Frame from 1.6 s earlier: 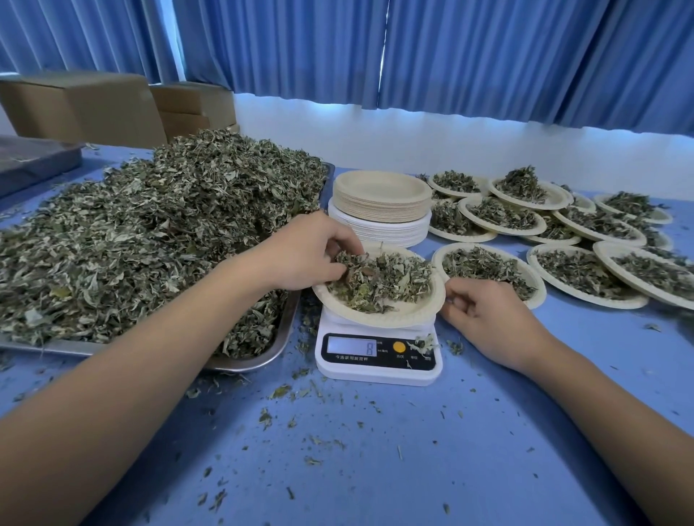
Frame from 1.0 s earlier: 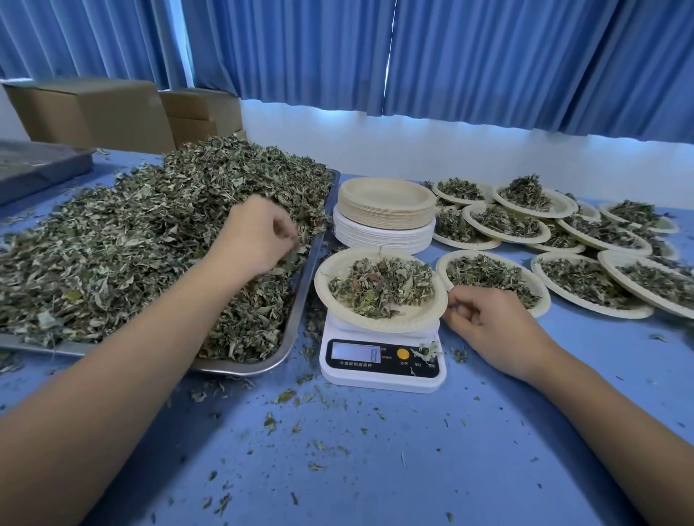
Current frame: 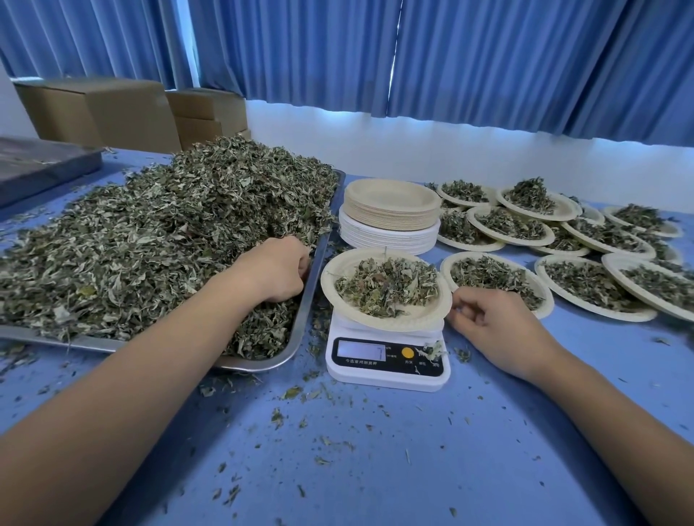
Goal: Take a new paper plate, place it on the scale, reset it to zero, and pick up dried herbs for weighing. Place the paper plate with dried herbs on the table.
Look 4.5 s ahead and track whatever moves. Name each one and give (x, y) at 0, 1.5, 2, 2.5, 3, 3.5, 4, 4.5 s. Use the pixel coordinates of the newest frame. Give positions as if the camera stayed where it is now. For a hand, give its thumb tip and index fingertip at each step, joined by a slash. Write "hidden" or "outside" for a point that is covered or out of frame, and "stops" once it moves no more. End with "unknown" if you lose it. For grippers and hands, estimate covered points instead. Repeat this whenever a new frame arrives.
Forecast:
beige paper plate: (386, 290) (591, 245) outside outside outside stops
left hand: (283, 277)/(298, 281) (533, 231)/(535, 227) (678, 236)/(676, 234) (693, 234)/(679, 228) (691, 213)/(682, 217) (485, 149)/(489, 161) (401, 208)/(395, 214) (396, 209)/(391, 215)
right hand: (447, 312)/(458, 326) (645, 257)/(656, 262) outside outside outside (501, 157)/(501, 161) (408, 213)/(398, 210) (409, 209)/(395, 208)

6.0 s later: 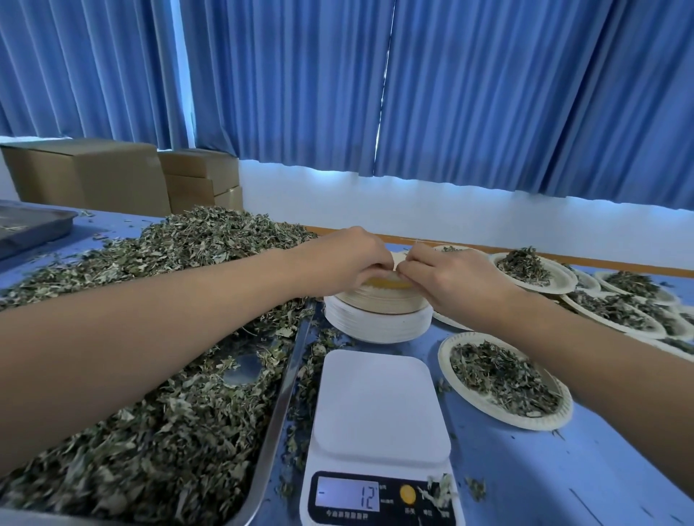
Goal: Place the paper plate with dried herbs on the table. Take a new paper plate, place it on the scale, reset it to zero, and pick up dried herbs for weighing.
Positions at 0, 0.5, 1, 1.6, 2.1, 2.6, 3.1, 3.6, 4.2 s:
beige paper plate: (390, 262) (389, 260) (391, 399) (385, 398) stops
handful of dried herbs: hidden hidden hidden hidden hidden hidden (278, 341) (254, 311) (295, 266)
left hand: (389, 271)/(375, 277) (378, 263)/(381, 268) (369, 462)/(379, 437) (276, 331)/(287, 287) (293, 305)/(302, 278) (273, 320)/(293, 298) (268, 363)/(290, 318) (249, 324)/(272, 290) (307, 283)/(315, 254)
right hand: (423, 276)/(411, 273) (414, 274)/(416, 271) (479, 349)/(476, 374) (472, 393)/(503, 438) (465, 397)/(500, 441) (465, 419)/(505, 449) (458, 417)/(504, 448) stops

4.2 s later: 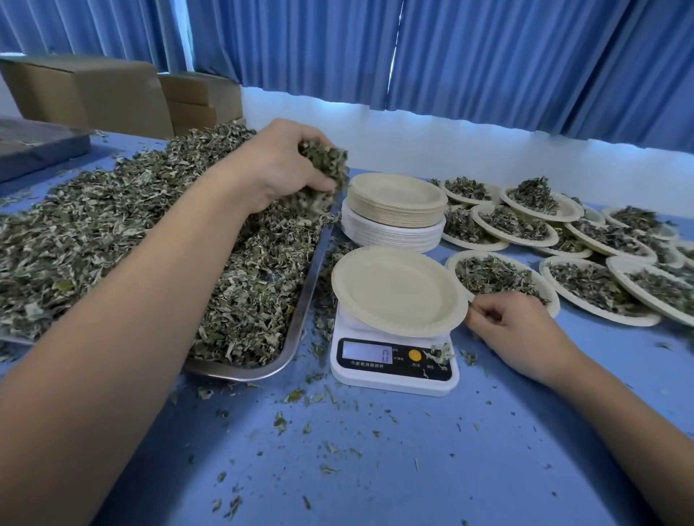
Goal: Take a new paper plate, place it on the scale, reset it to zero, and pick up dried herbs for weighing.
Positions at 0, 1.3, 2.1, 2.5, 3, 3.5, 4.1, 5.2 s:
handful of dried herbs: (320, 177) (399, 272) stops
pinch of dried herbs: hidden hidden (294, 230) (356, 231) (361, 270) (361, 270) (361, 270) hidden
left hand: (334, 188)/(341, 161) (289, 280)/(299, 258) (296, 249)/(301, 236) (357, 238)/(362, 220) (294, 276)/(307, 249) (288, 283)/(293, 270) (299, 265)/(304, 252) (303, 231)/(314, 228)

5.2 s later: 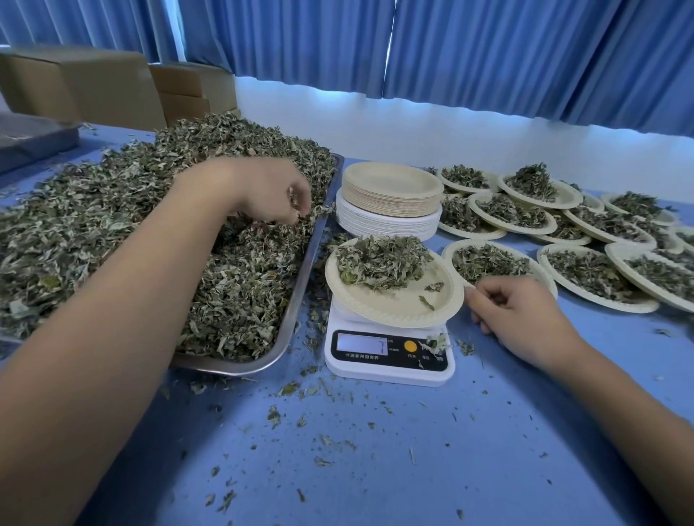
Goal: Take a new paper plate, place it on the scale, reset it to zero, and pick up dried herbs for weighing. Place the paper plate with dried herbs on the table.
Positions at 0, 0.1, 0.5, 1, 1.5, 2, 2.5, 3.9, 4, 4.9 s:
beige paper plate: (395, 281) (395, 281) (394, 284) (485, 266) (561, 251) (559, 260) stops
beige paper plate: (393, 180) (393, 180) (393, 180) (393, 180) (393, 180) (393, 180) (407, 182) (394, 174) stops
handful of dried herbs: (393, 261) (393, 261) (393, 264) (480, 248) (552, 239) (551, 250) stops
left hand: (296, 222)/(307, 219) (330, 204)/(331, 211) (351, 248)/(333, 247) (435, 234)/(424, 238) (500, 235)/(495, 238) (501, 215)/(498, 226) (405, 192)/(400, 205) (393, 193)/(389, 198) (391, 187)/(383, 194) (387, 175)/(390, 183)
right hand: (465, 289)/(480, 322) (467, 274)/(473, 313) (459, 274)/(465, 313) (547, 266)/(554, 292) (611, 251)/(658, 257) (577, 221)/(578, 236) (450, 279)/(467, 309) (417, 198)/(413, 196) (417, 195)/(409, 194) (411, 176)/(421, 188)

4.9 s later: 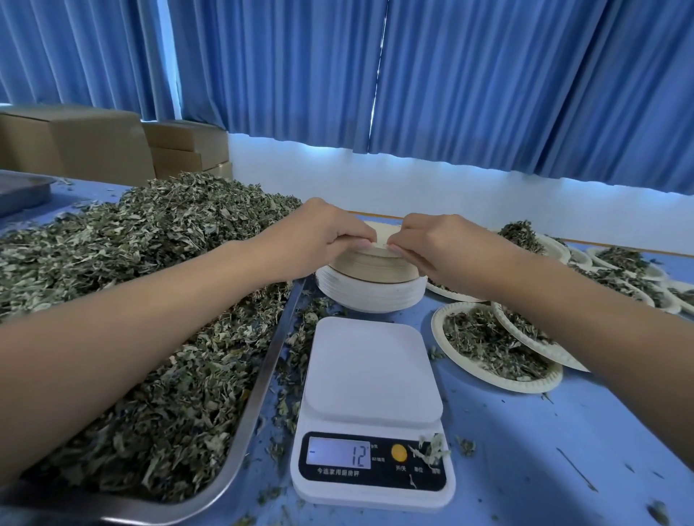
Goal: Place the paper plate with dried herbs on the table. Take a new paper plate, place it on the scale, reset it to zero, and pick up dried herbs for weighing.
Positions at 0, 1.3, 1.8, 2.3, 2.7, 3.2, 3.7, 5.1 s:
beige paper plate: (375, 237) (376, 360) stops
handful of dried herbs: hidden hidden hidden (215, 365) (216, 328) (235, 285) (374, 310) (358, 391)
left hand: (367, 241)/(370, 248) (267, 331)/(280, 295) (257, 364)/(236, 337) (232, 327)/(222, 334) (233, 265)/(230, 267) (258, 220)/(247, 228) (396, 234)/(376, 248) (310, 286)/(320, 301)
right hand: (393, 243)/(404, 253) (455, 378)/(493, 419) (456, 385)/(491, 414) (453, 387)/(486, 416) (452, 388)/(487, 417) (447, 387)/(488, 418) stops

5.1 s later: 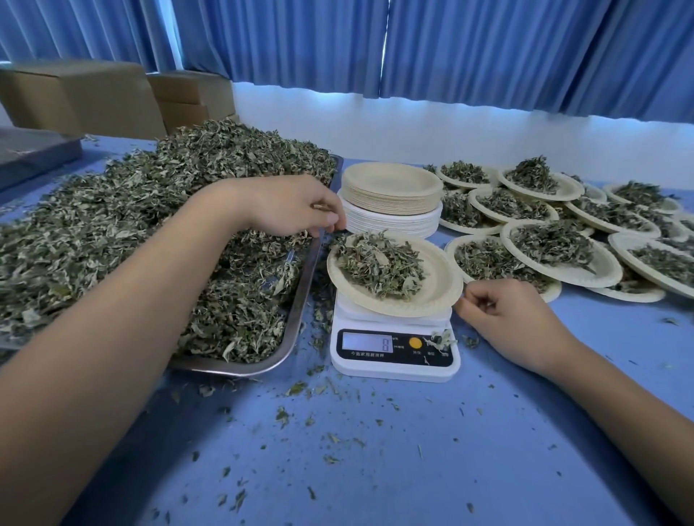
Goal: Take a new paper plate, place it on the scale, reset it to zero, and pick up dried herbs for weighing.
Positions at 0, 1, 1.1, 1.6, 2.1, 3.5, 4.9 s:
left hand: (336, 215)/(345, 229) (384, 267)/(392, 244) (378, 274)/(388, 248) (371, 236)/(384, 228) (366, 212)/(376, 196) (366, 198)/(356, 185) (288, 281)/(286, 274)

